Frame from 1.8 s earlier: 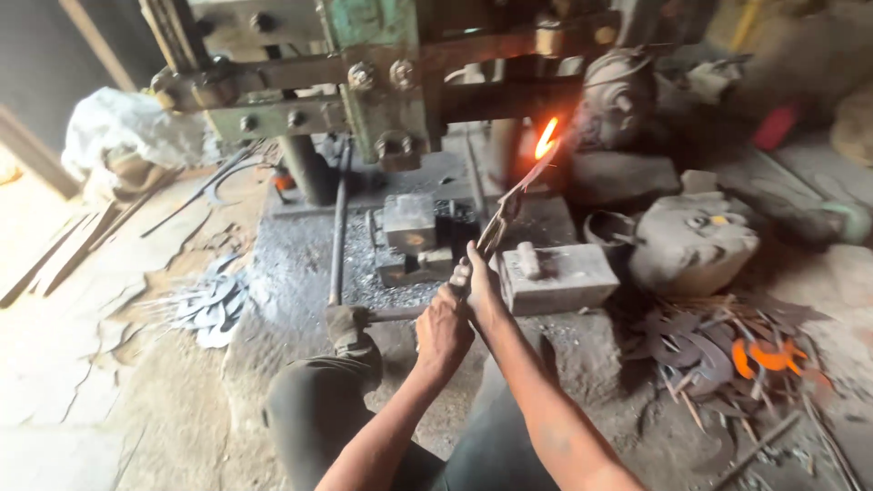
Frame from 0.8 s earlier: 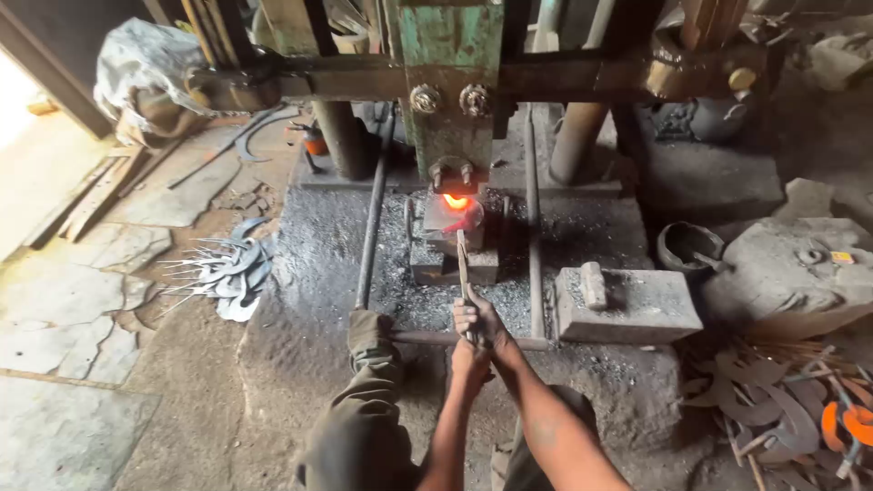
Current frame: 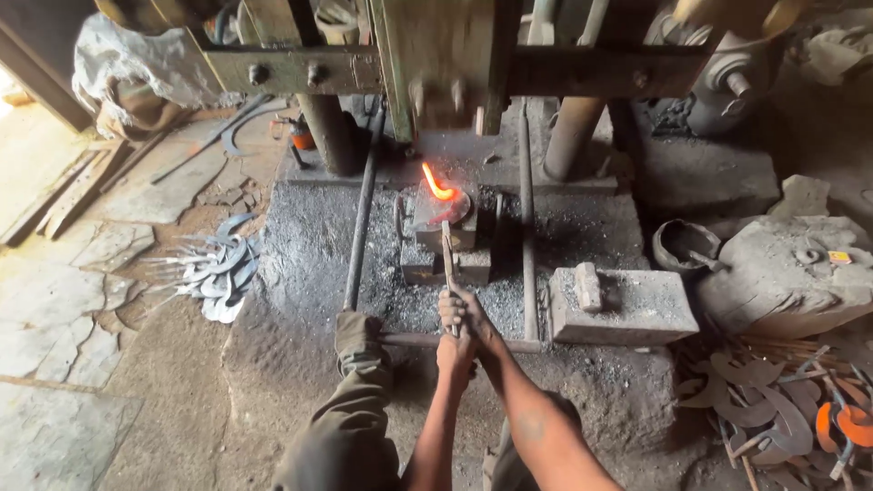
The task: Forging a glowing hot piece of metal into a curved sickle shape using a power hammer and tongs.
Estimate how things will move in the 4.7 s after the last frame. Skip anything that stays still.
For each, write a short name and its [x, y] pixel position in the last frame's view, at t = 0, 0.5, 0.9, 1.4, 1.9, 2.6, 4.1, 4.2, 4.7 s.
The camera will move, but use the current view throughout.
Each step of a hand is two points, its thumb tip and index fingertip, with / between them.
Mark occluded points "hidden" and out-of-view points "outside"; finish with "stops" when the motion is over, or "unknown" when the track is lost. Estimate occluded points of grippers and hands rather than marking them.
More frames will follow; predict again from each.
long metal tongs: [450, 276] [449, 280] [452, 283] [462, 290] [464, 295] [465, 305] [470, 322] [469, 318] [462, 298]
sickle blank with glowing tang: [449, 198] [447, 202] [452, 202] [462, 208] [463, 213] [463, 224] [456, 216] [465, 220] [467, 214]
left hand: [467, 324]/[471, 345] [464, 328]/[458, 345] [467, 333]/[460, 348] [475, 338]/[469, 355] [477, 345]/[471, 360] [479, 360]/[473, 372] [478, 365]/[489, 395] [478, 361]/[485, 389] [473, 352]/[467, 370]
right hand: [452, 277]/[453, 294] [450, 279]/[450, 296] [453, 282]/[453, 299] [464, 289]/[463, 307] [465, 294]/[464, 311] [466, 308]/[469, 323] [459, 324]/[469, 342] [460, 318]/[467, 336] [467, 301]/[454, 313]

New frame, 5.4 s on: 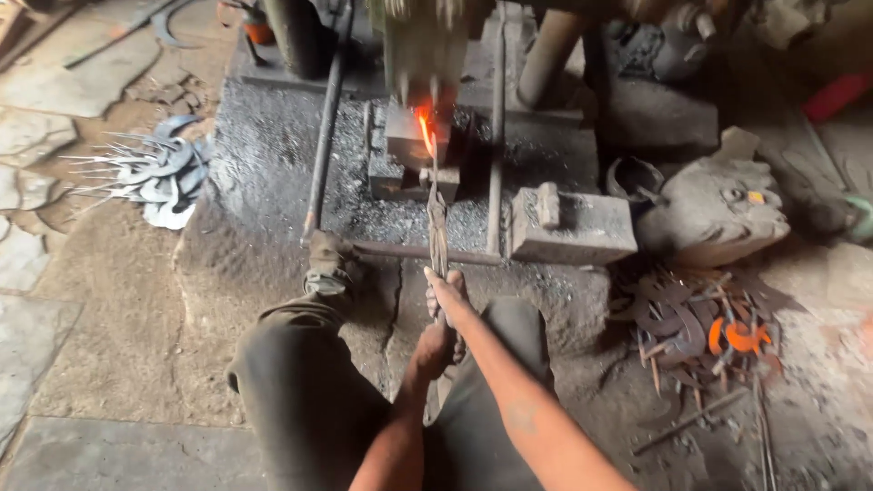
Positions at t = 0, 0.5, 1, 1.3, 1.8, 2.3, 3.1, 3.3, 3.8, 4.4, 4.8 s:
long metal tongs: [439, 262] [430, 246] [439, 261] [443, 262] [433, 245] [442, 265] [440, 265] [439, 270] [434, 252] [439, 266] [435, 252]
left hand: [448, 314]/[453, 326] [438, 299]/[434, 319] [443, 300]/[452, 328] [447, 301]/[455, 330] [445, 303]/[436, 313] [444, 308]/[455, 337] [441, 307]/[442, 334] [441, 308]/[444, 340] [444, 301]/[436, 311] [440, 305]/[441, 341] [442, 299]/[438, 318]
right hand: [425, 267]/[433, 284] [425, 252]/[426, 266] [423, 263]/[430, 279] [427, 265]/[436, 281] [434, 247]/[432, 260] [428, 271]/[439, 286] [426, 266]/[429, 281] [423, 273]/[433, 289] [434, 253]/[434, 267] [423, 272]/[431, 287] [431, 254]/[431, 271]

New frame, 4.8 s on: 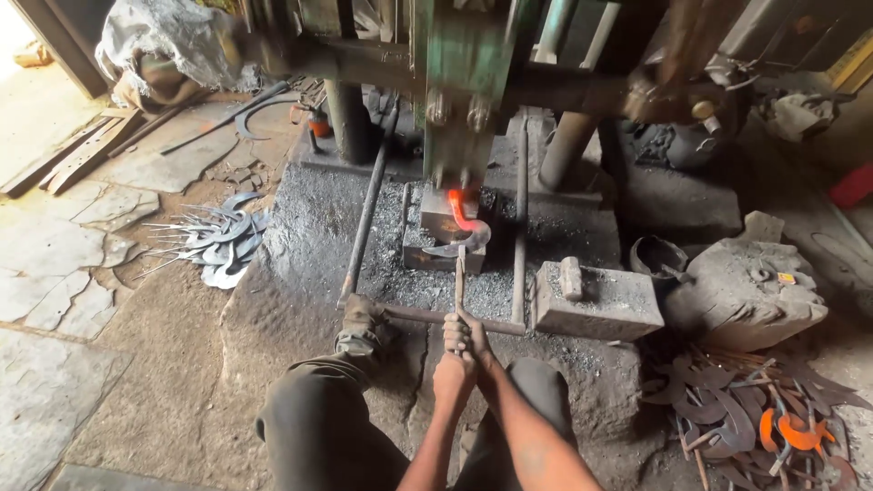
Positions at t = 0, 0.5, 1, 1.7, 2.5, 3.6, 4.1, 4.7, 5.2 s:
long metal tongs: [460, 304] [463, 312] [457, 303] [462, 312] [455, 309] [462, 315] [472, 327] [463, 320] [470, 330]
sickle blank with glowing tang: [468, 225] [462, 212] [468, 222] [465, 215] [468, 230] [477, 236] [477, 223] [479, 241] [474, 227]
left hand: [465, 350]/[461, 369] [462, 354]/[472, 384] [462, 349]/[464, 375] [459, 351]/[467, 385] [459, 354]/[459, 377] [462, 363]/[461, 379] [471, 364]/[479, 392] [463, 368]/[464, 389] [469, 367]/[476, 396]
right hand: [456, 305]/[456, 321] [445, 319]/[452, 334] [450, 312]/[454, 327] [447, 320]/[455, 335] [451, 311]/[451, 325] [455, 317]/[456, 331] [456, 330]/[465, 345] [456, 324]/[454, 338] [455, 333]/[462, 350]

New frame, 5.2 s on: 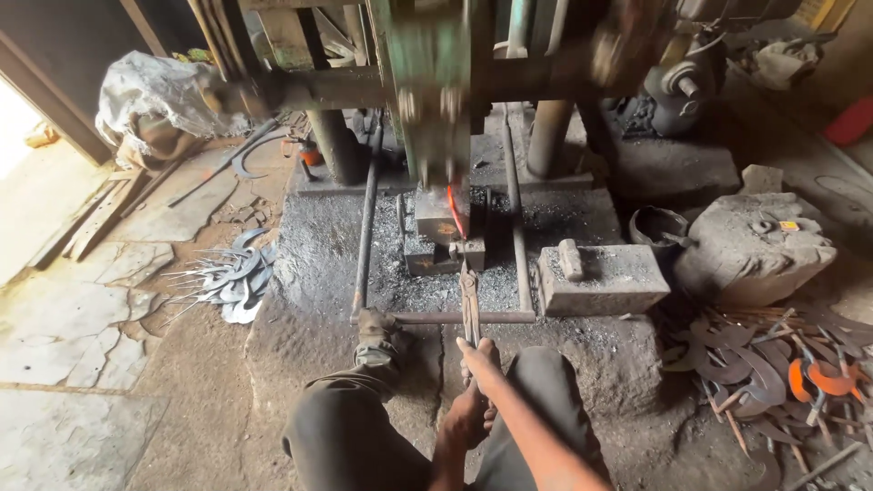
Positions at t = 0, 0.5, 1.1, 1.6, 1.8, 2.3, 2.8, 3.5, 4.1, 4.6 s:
long metal tongs: [472, 331] [466, 319] [470, 328] [463, 320] [471, 315] [468, 317] [471, 317] [466, 305] [474, 316] [473, 306]
left hand: [477, 368]/[488, 396] [473, 366]/[473, 388] [476, 366]/[490, 387] [471, 370]/[470, 389] [477, 361]/[484, 385] [475, 356]/[487, 375] [477, 360]/[483, 385] [474, 352]/[478, 371] [485, 352]/[494, 379] [482, 349]/[488, 373]
right hand: [458, 336]/[467, 352] [463, 322]/[460, 335] [457, 333]/[467, 346] [461, 323]/[461, 337] [455, 321]/[462, 334] [457, 322]/[465, 335] [462, 319]/[465, 335] [460, 310]/[463, 325] [460, 322]/[471, 334] [468, 308]/[465, 321]

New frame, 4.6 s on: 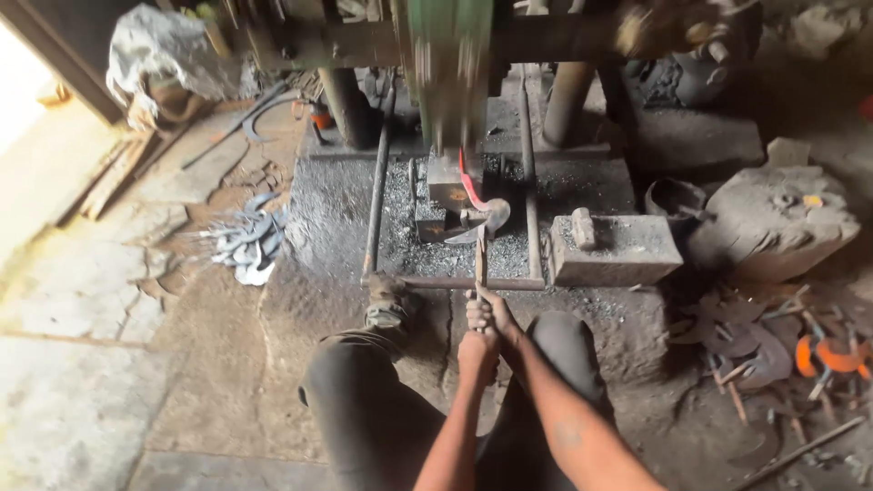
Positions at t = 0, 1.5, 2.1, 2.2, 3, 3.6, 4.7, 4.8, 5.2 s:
long metal tongs: [482, 282] [481, 293] [496, 298] [496, 292] [479, 235] [474, 229] [486, 280] [489, 286] [487, 318]
sickle blank with glowing tang: [482, 207] [473, 215] [474, 201] [476, 194] [444, 166] [438, 165] [452, 203] [453, 206] [435, 230]
left hand: [488, 326]/[494, 350] [493, 339]/[496, 361] [509, 334]/[520, 360] [502, 331]/[517, 353] [500, 277]/[503, 291] [489, 264]/[494, 281] [518, 333]/[516, 345] [524, 344]/[521, 356] [545, 379]/[530, 386]
right hand: [476, 284]/[472, 297] [479, 294]/[479, 307] [485, 298]/[490, 314] [484, 290]/[491, 308] [470, 246]/[480, 257] [469, 244]/[476, 251] [480, 294]/[489, 306] [483, 301]/[492, 314] [483, 335]/[496, 343]

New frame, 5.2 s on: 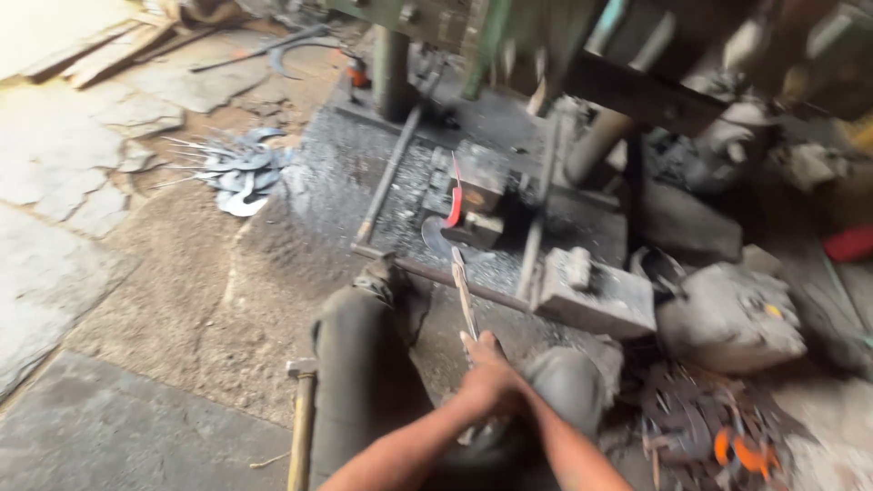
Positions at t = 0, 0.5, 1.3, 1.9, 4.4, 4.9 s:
long metal tongs: [471, 322] [372, 223] [574, 308] [578, 343] hidden hidden
sickle blank with glowing tang: [447, 222] [303, 111] hidden hidden hidden hidden
left hand: [506, 397]/[490, 399] [505, 368]/[508, 375] [511, 331]/[503, 330] [454, 298]/[447, 282] outside outside
right hand: [464, 337]/[474, 349] [366, 233]/[382, 242] [570, 310]/[559, 324] [590, 327]/[585, 335] unknown

